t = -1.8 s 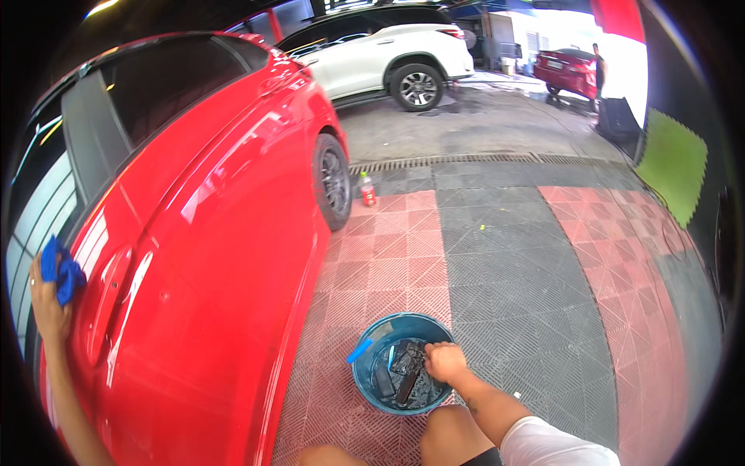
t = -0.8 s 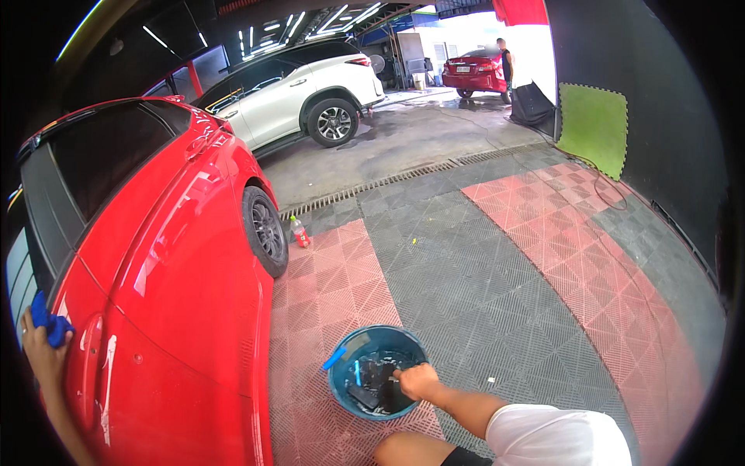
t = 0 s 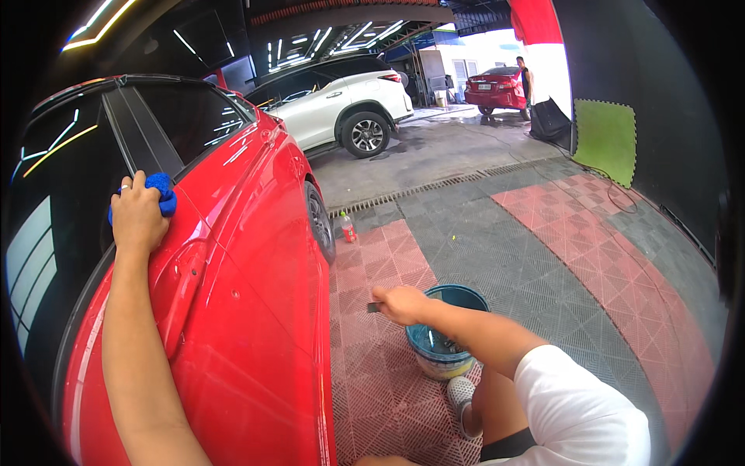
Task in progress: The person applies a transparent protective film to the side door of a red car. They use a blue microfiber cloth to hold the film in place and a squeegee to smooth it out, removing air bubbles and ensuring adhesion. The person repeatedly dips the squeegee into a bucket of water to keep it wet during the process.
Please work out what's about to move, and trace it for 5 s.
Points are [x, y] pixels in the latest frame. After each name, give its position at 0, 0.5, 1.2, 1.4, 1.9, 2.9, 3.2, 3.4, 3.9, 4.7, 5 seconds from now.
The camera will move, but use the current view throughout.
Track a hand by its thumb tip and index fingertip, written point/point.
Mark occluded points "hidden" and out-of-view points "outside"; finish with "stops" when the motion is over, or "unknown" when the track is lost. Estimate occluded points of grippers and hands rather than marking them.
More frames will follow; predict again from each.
flat gray squeegee pad: [375, 308] [327, 332] [219, 251] [217, 261] [218, 263] [214, 255] [220, 257] [240, 257] [222, 260] [214, 248] [220, 250]
right hand: [380, 307]/[378, 298] [330, 333]/[327, 329] [207, 248]/[218, 260] [200, 256]/[215, 268] [200, 257]/[214, 267] [195, 257]/[208, 266] [200, 261]/[213, 267] [229, 248]/[229, 255] [205, 256]/[210, 261] [196, 254]/[199, 257] [201, 258]/[205, 261]

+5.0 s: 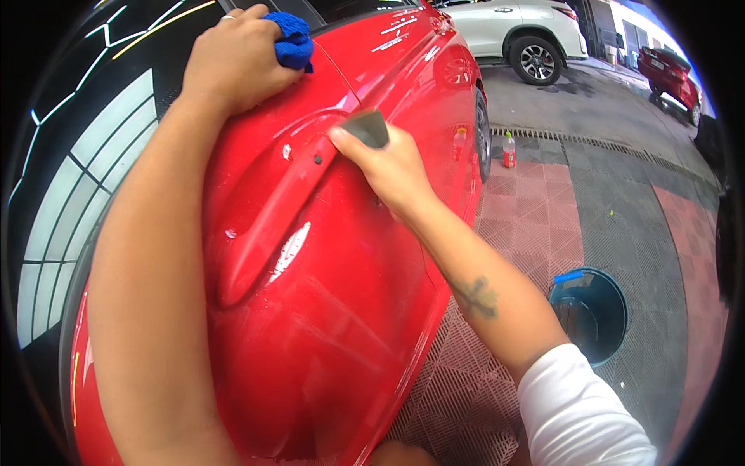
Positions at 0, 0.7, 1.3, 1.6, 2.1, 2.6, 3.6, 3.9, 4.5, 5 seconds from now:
flat gray squeegee pad: [365, 129] [358, 150] [366, 125] [369, 115] [354, 138] [367, 150] [368, 142] [370, 135] [358, 132] [353, 137]
left hand: [290, 68]/[264, 50] [281, 65]/[252, 55] [285, 65]/[260, 52] [282, 66]/[254, 55] [276, 69]/[249, 55] [281, 69]/[254, 53] [284, 64]/[265, 53] [282, 67]/[255, 55] stops
right hand: [333, 135]/[337, 140] [326, 139]/[342, 152] [337, 121]/[345, 135] [339, 111]/[354, 126] [324, 130]/[343, 150] [330, 145]/[342, 154] [337, 136]/[343, 148] [339, 135]/[342, 147] [326, 133]/[333, 145] [319, 135]/[327, 144]

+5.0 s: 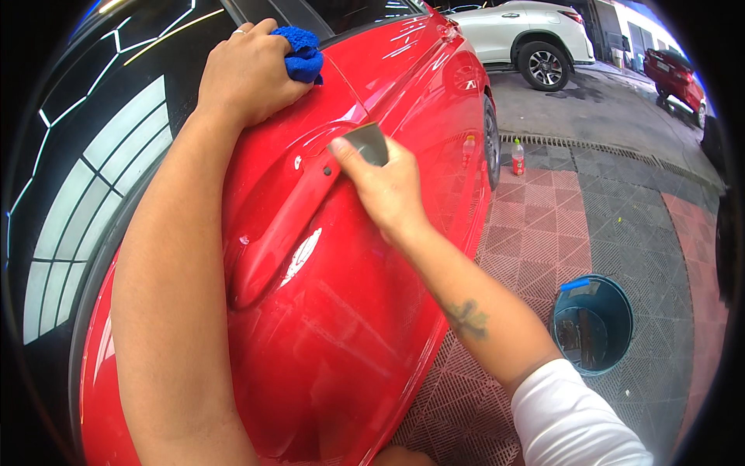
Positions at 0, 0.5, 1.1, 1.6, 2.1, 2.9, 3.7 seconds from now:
blue microfiber cloth: [302, 55] [304, 52] [303, 53] [298, 45] [222, 91] [223, 74] [218, 80]
flat gray squeegee pad: [365, 144] [360, 144] [439, 213] [480, 272] [475, 279] [288, 258] [256, 340]
left hand: [300, 74]/[270, 64] [304, 74]/[274, 64] [305, 74]/[273, 63] [290, 65]/[282, 55] [215, 132]/[194, 108] [215, 113]/[198, 96] [204, 122]/[199, 102]
right hand: [333, 142]/[340, 152] [321, 147]/[342, 160] [433, 209]/[442, 196] [475, 291]/[484, 251] [484, 271]/[470, 243] [292, 271]/[258, 232] [269, 341]/[229, 311]

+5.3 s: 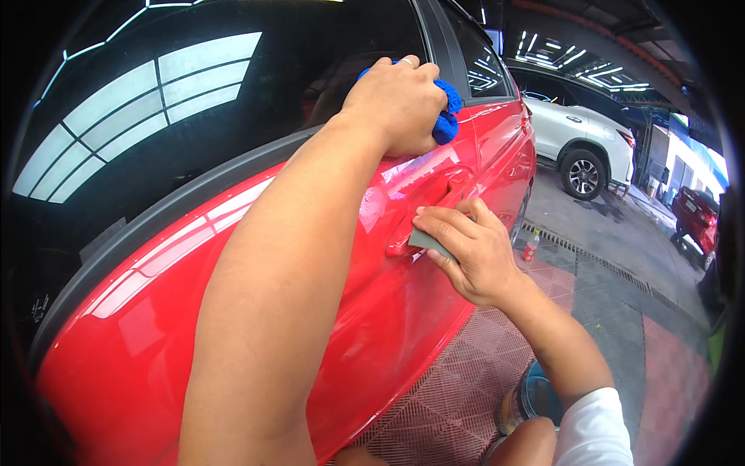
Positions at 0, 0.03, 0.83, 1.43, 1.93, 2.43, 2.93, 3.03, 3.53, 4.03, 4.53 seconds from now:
flat gray squeegee pad: [428, 242] [427, 242] [403, 248] [405, 239] [405, 259] [391, 277] [407, 251] [424, 248] [420, 241] [412, 240] [399, 247]
right hand: [424, 257]/[418, 223] [423, 256]/[418, 221] [404, 267]/[402, 230] [405, 267]/[400, 227] [412, 276]/[403, 236] [405, 284]/[402, 244] [412, 261]/[403, 232] [425, 260]/[416, 230] [423, 255]/[413, 225] [412, 266]/[403, 229] [405, 263]/[400, 225]

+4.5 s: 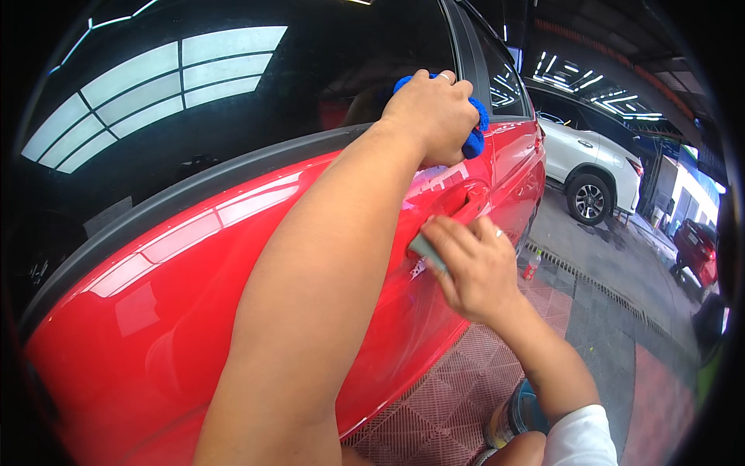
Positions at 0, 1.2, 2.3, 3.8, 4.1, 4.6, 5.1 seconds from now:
flat gray squeegee pad: [425, 250] [413, 272] [451, 241] [478, 217] [476, 219] [466, 218] [490, 203]
left hand: [455, 146]/[453, 123] [451, 143]/[448, 125] [455, 148]/[440, 132] stops
right hand: [428, 267]/[428, 230] [425, 282]/[414, 251] [457, 250]/[461, 229] [471, 236]/[479, 213] [469, 238]/[475, 213] [468, 233]/[470, 207] [492, 215]/[490, 194]

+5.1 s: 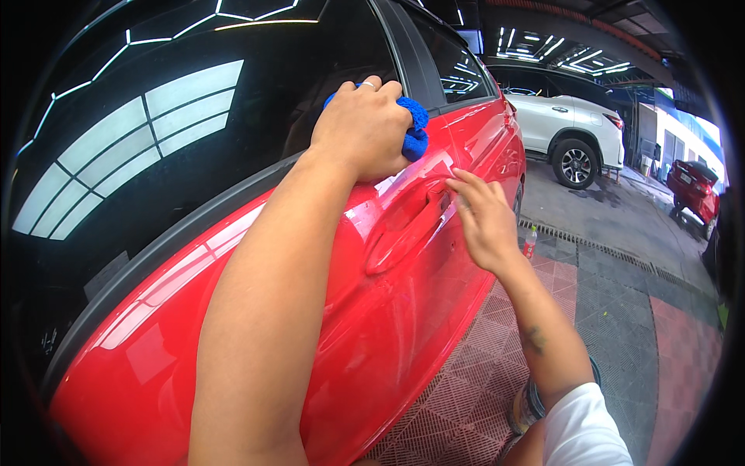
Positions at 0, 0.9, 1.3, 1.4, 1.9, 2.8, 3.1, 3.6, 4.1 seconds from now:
flat gray squeegee pad: [452, 192] [438, 210] [431, 218] [400, 254] [412, 239] [399, 278] [404, 269] [404, 274] [438, 251]
right hand: [456, 204]/[450, 183] [446, 207]/[436, 187] [435, 235]/[431, 206] [415, 264]/[410, 230] [419, 253]/[421, 221] [406, 292]/[413, 254] [408, 282]/[413, 248] [405, 286]/[414, 249] [426, 272]/[436, 242]

